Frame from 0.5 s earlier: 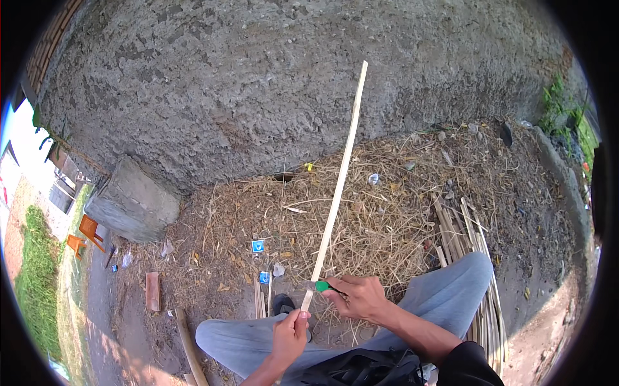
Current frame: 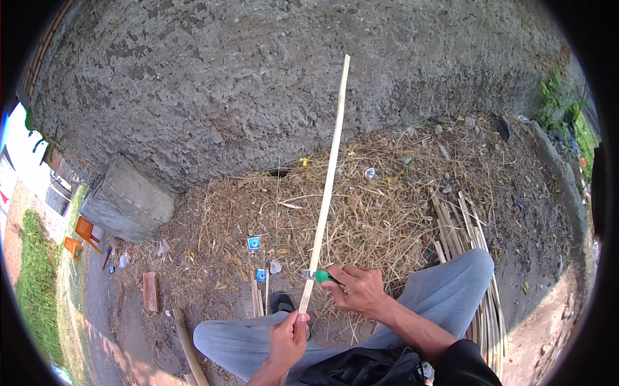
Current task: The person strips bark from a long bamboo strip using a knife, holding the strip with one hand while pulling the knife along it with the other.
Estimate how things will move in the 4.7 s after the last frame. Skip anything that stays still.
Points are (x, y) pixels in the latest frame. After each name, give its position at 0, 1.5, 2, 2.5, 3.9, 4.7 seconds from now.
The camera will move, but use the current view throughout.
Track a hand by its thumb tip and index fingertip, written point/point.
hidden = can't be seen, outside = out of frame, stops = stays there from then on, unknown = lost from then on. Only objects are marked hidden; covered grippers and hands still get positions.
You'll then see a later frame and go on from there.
long pale bamboo strip: (329, 188) (306, 226) (311, 209) (315, 197) (340, 271) (298, 269)
green and black utility knife: (323, 276) (360, 229) (316, 295) (319, 289) (376, 211) (379, 214)
left hand: (304, 318)/(306, 321) (281, 343)/(290, 350) (299, 309)/(309, 319) (302, 311)/(309, 323) (275, 375)/outside outside
right hand: (327, 283)/(329, 271) (361, 239)/(365, 233) (321, 303)/(321, 289) (324, 296)/(324, 283) (377, 216)/(382, 209) (385, 214)/(384, 222)

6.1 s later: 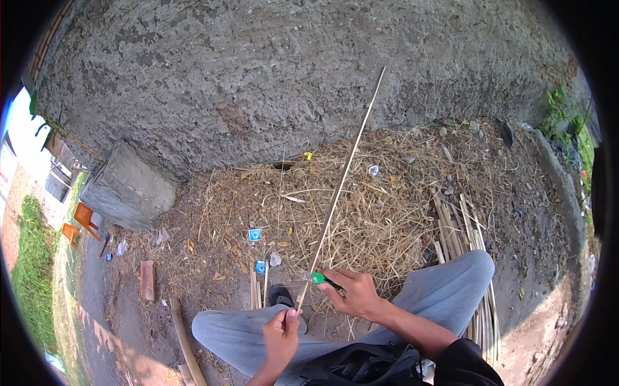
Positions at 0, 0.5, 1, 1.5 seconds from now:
long pale bamboo strip: (339, 193) (339, 197) (342, 218) (348, 257)
green and black utility knife: (319, 279) (332, 265) (348, 235) (388, 201)
left hand: (293, 311)/(299, 316) (300, 312)/(310, 322) (305, 319)/(313, 329) (281, 359)/(284, 370)
right hand: (323, 287)/(324, 272) (334, 274)/(334, 259) (348, 241)/(352, 233) (389, 206)/(394, 201)

